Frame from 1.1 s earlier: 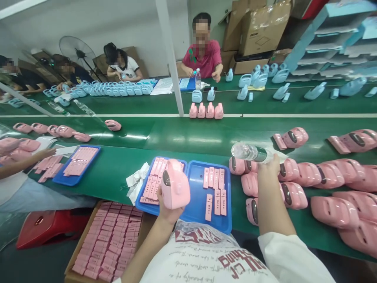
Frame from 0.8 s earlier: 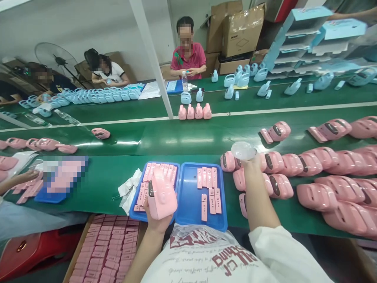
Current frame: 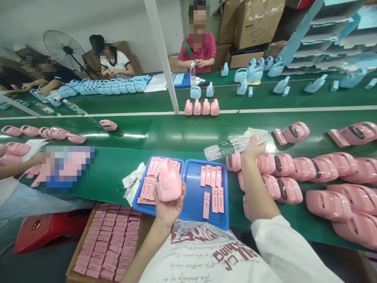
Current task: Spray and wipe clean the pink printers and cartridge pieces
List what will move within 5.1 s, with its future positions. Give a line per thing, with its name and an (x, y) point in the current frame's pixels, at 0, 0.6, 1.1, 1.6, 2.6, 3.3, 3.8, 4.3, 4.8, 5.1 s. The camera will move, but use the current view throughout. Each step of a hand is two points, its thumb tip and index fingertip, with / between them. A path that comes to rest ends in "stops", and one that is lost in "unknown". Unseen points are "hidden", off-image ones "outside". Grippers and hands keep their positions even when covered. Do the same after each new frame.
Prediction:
pink printer with handle: (168, 181) (186, 168) (192, 168) (190, 168) (190, 169) (199, 173) (198, 175) (192, 170) (189, 168) (193, 168)
white wiping cloth: (258, 138) (229, 137) (213, 173) (209, 174) (208, 176) (216, 175) (223, 175) (217, 184) stops
left hand: (159, 185)/(181, 179) (173, 175)/(190, 164) (192, 179)/(189, 160) (191, 181)/(182, 160) (191, 181)/(185, 162) (182, 181)/(198, 161) (194, 189)/(190, 161) (196, 187)/(177, 161) (194, 184)/(177, 163) (195, 184)/(180, 164)
right hand: (251, 134)/(251, 131) (230, 136)/(229, 142) (209, 188)/(210, 172) (204, 192)/(205, 177) (204, 191)/(207, 176) unknown

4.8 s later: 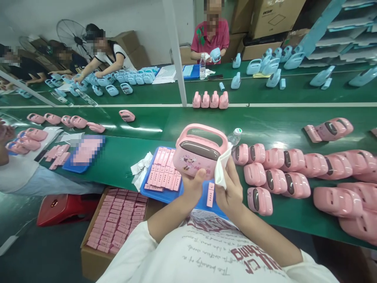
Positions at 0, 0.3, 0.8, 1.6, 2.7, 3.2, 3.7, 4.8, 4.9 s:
pink printer with handle: (199, 153) (202, 153) (201, 154) (227, 165) (295, 204) (289, 207) stops
white wiping cloth: (222, 166) (224, 167) (235, 177) (248, 178) (342, 209) (307, 213) (337, 211) (261, 126) (270, 128)
left hand: (204, 167)/(185, 150) (204, 167)/(188, 151) (189, 161)/(196, 147) (236, 189)/(205, 153) (283, 225)/(260, 181) (218, 200)/(211, 186) (181, 169)/(178, 165) (173, 176)/(182, 169) (171, 172)/(182, 170)
right hand: (217, 180)/(221, 160) (219, 180)/(226, 161) (245, 186)/(237, 169) (242, 189)/(252, 172) (314, 205)/(316, 201) (292, 207)/(299, 215) (287, 190)/(277, 193) (262, 127)/(265, 125) (271, 129)/(270, 123)

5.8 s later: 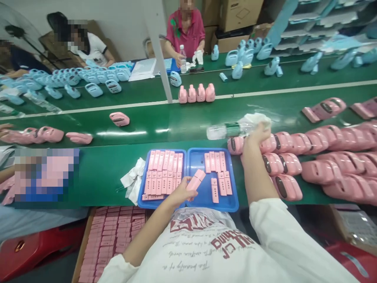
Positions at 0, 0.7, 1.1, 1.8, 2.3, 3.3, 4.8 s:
clear plastic bottle: (229, 130) (219, 127) stops
white wiping cloth: (256, 122) (223, 109) (270, 120) (289, 125) (310, 136) (308, 146) (260, 168)
left hand: (200, 191)/(195, 181) (242, 195)/(243, 193) (244, 189)/(244, 187) (243, 190)/(242, 189) (241, 183)/(240, 182) (243, 189)/(245, 189) unknown
right hand: (257, 113)/(244, 115) (229, 107)/(224, 109) (285, 114)/(267, 119) (307, 122)/(284, 123) (336, 135)/(305, 135) (334, 144)/(306, 144) (265, 196)/(255, 179)

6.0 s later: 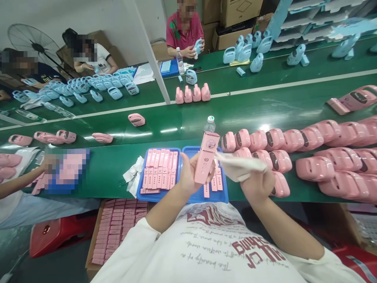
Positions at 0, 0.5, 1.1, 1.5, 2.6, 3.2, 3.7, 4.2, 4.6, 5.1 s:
white wiping cloth: (239, 166) (236, 166) (230, 147) (239, 148) (267, 203) (245, 175) (259, 174) (250, 170) (239, 142) (213, 162)
pink cartridge piece: (206, 157) (212, 162) (213, 161) (211, 161) (211, 159) (223, 158) (224, 158) (224, 155) (225, 168) (224, 160)
left hand: (182, 149)/(214, 155) (203, 166)/(212, 159) (217, 171)/(216, 152) (211, 169)/(218, 153) (210, 170)/(217, 154) (226, 173)/(220, 143) (226, 170)/(227, 150) (222, 151)/(229, 155) (228, 148)/(233, 163) unknown
right hand: (250, 167)/(235, 160) (232, 154)/(228, 142) (230, 144)/(223, 143) (250, 136)/(245, 136) (232, 175)/(235, 181) (239, 145)/(243, 160) (260, 145)/(262, 163) (251, 159)/(246, 152) (239, 166)/(242, 147) (225, 184)/(210, 174)

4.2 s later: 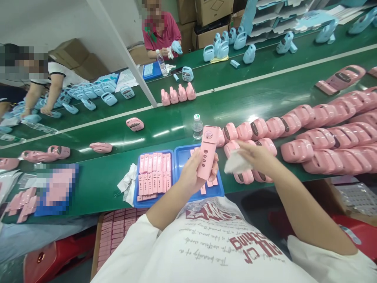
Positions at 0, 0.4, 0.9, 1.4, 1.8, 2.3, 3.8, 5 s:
white wiping cloth: (237, 163) (219, 139) (199, 161) (236, 139) (248, 144) (225, 176) (226, 168) (226, 166)
pink cartridge piece: (207, 153) (211, 165) (209, 157) (207, 149) (200, 148) (208, 153) stops
left hand: (204, 149)/(213, 152) (211, 146)/(219, 158) unknown
right hand: (237, 152)/(232, 146) (223, 161)/(220, 144) (213, 180)/(198, 173) (240, 146)/(238, 134) (265, 145)/(268, 135) (208, 157)/(216, 160) (220, 152)/(221, 158) (220, 146)/(218, 149)

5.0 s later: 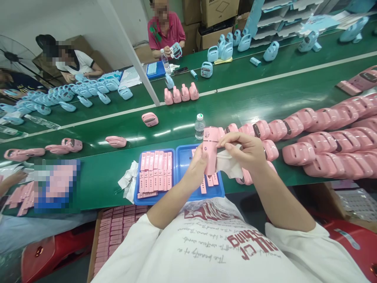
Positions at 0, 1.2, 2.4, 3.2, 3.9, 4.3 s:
white wiping cloth: (230, 164) (271, 183) (293, 215) (265, 184) (282, 186) (290, 216)
pink cartridge piece: (210, 151) (253, 159) (249, 158) (244, 159) stops
left hand: (205, 149)/(213, 143) (259, 173)/(257, 141) (253, 173)/(249, 143) (248, 177)/(238, 139) (251, 175)/(241, 139) (248, 173)/(249, 144)
right hand: (224, 144)/(222, 147) (268, 158)/(263, 152) (276, 188)/(274, 183) (267, 156)/(257, 163) (282, 158)/(276, 166) (270, 193)/(270, 188)

